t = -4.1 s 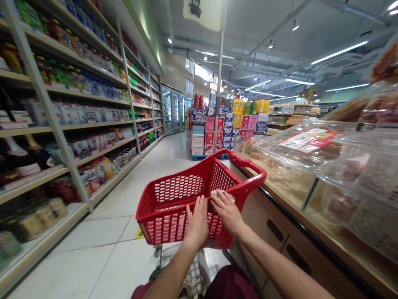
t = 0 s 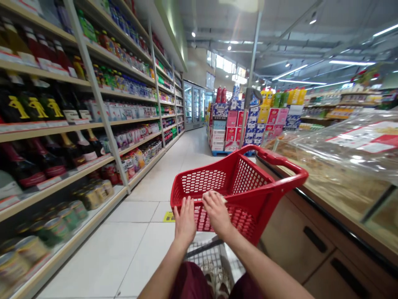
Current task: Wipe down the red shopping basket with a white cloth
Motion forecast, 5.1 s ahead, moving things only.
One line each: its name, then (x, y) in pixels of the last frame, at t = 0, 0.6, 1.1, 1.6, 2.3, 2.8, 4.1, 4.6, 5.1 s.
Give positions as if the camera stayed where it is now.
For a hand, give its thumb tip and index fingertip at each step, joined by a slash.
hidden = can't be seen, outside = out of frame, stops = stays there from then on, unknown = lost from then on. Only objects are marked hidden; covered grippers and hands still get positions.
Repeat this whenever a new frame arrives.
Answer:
red shopping basket cart: (229, 195) (227, 192) (225, 190) (223, 190) stops
small white cloth: (213, 199) (251, 186) (277, 175) (271, 192) (295, 174) (289, 172) (243, 192) (254, 182) (259, 181)
left hand: (184, 215)/(189, 199) (209, 217)/(214, 197) (218, 214)/(222, 195) (214, 213)/(218, 195) (213, 214)/(216, 195) (212, 214)/(216, 196) (211, 217)/(217, 197) stops
right hand: (211, 204)/(206, 197) (241, 194)/(235, 187) (270, 184)/(263, 176) (276, 200)/(267, 189) (295, 184)/(289, 172) (284, 181)/(274, 173) (246, 196)/(237, 190) (251, 191)/(243, 185) (249, 191)/(242, 184)

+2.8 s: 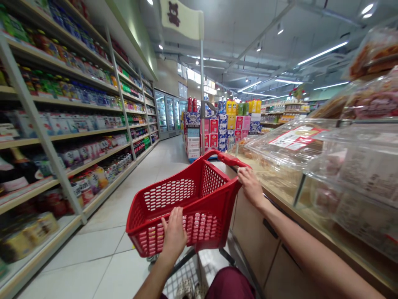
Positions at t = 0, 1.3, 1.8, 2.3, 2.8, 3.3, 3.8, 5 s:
small white cloth: (243, 173) (206, 199) (216, 187) (220, 186) (211, 193) (199, 203) (223, 219) (190, 226)
left hand: (177, 229)/(182, 208) (176, 233)/(182, 209) (176, 235)/(182, 209) (176, 235)/(183, 209) (178, 232)/(185, 209) (178, 233)/(185, 209) (178, 234)/(184, 209) (168, 229)/(174, 209)
right hand: (240, 182)/(233, 176) (209, 203)/(201, 198) (214, 196)/(207, 191) (212, 197)/(206, 191) (210, 201)/(204, 195) (202, 208)/(196, 203) (223, 221)/(215, 215) (189, 232)/(181, 227)

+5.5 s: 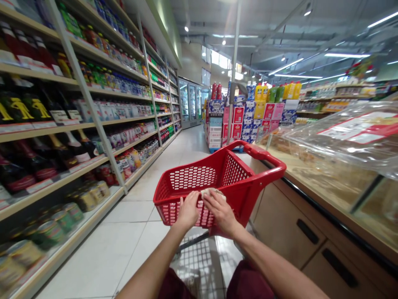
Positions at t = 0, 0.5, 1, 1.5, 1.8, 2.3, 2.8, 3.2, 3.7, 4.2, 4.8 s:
red shopping basket cart: (211, 190) (212, 192) (217, 191) (221, 189) (223, 189) (222, 190) (221, 191) (221, 190) (219, 189) stops
small white cloth: (212, 196) (213, 197) (205, 216) (186, 207) (181, 217) (184, 201) (205, 218) (210, 213) (220, 192) (227, 210) (245, 187)
left hand: (192, 208)/(199, 194) (187, 207)/(193, 192) (172, 208)/(180, 195) (163, 207)/(172, 195) (162, 209)/(171, 199) (163, 208)/(173, 200) (178, 205)/(185, 196) (183, 201)/(190, 194) (192, 202)/(199, 192) (201, 203)/(209, 190) (206, 202)/(214, 188)
right hand: (212, 214)/(204, 207) (211, 212)/(204, 206) (199, 219)/(192, 215) (186, 222)/(178, 217) (179, 224)/(172, 220) (182, 221)/(175, 215) (202, 221)/(195, 217) (206, 219)/(199, 214) (219, 209)/(212, 203) (225, 213)/(217, 208) (244, 206)/(235, 199)

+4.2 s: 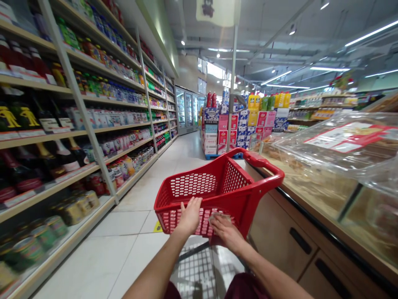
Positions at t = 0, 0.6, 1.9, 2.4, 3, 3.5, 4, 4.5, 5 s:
small white cloth: (218, 219) (237, 194) (241, 188) (238, 188) (252, 182) (229, 194) (218, 196) (223, 192) (205, 200)
left hand: (192, 212)/(201, 198) (197, 211)/(206, 195) (200, 216)/(208, 197) (201, 215)/(209, 197) (195, 215)/(199, 199) (196, 217)/(200, 199) (184, 221)/(188, 202) (175, 222)/(180, 208) (187, 229)/(188, 208)
right hand: (217, 223)/(208, 217) (236, 214)/(227, 207) (249, 192)/(238, 187) (240, 195)/(229, 190) (246, 189)/(237, 183) (234, 196)/(225, 191) (224, 200)/(216, 194) (220, 195)/(214, 191) (208, 202)/(201, 197)

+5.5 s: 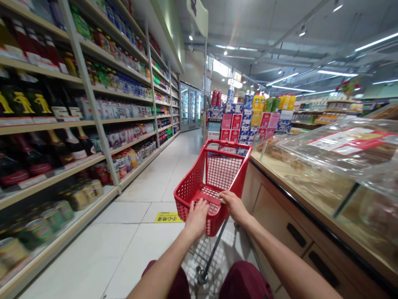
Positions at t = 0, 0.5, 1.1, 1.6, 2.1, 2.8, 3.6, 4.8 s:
small white cloth: (223, 199) (226, 208) (225, 229) (229, 209) (236, 215) (241, 215) (218, 208) (217, 208)
left hand: (200, 217)/(205, 204) (203, 213)/(207, 207) (204, 212)/(211, 207) (202, 209)/(208, 209) (201, 209)/(207, 208) (201, 210)/(207, 210) (202, 212)/(205, 206) (204, 214)/(207, 207)
right hand: (224, 199)/(217, 196) (228, 212)/(221, 204) (221, 234)/(213, 228) (229, 228)/(222, 222) (239, 228)/(230, 222) (248, 225)/(239, 217) (223, 212)/(216, 206) (224, 212)/(217, 204)

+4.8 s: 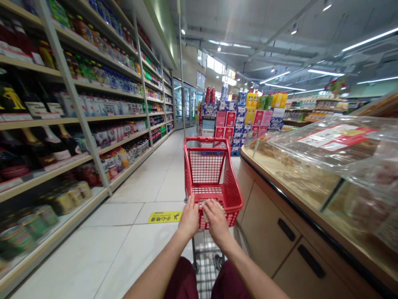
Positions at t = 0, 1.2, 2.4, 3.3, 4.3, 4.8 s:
small white cloth: (209, 207) (213, 207) (227, 206) (217, 205) (230, 204) (217, 206)
right hand: (216, 211)/(209, 204) (219, 212)/(212, 203) (228, 211)/(221, 200) (225, 211)/(217, 201) (231, 211)/(223, 200) (223, 212)/(215, 201)

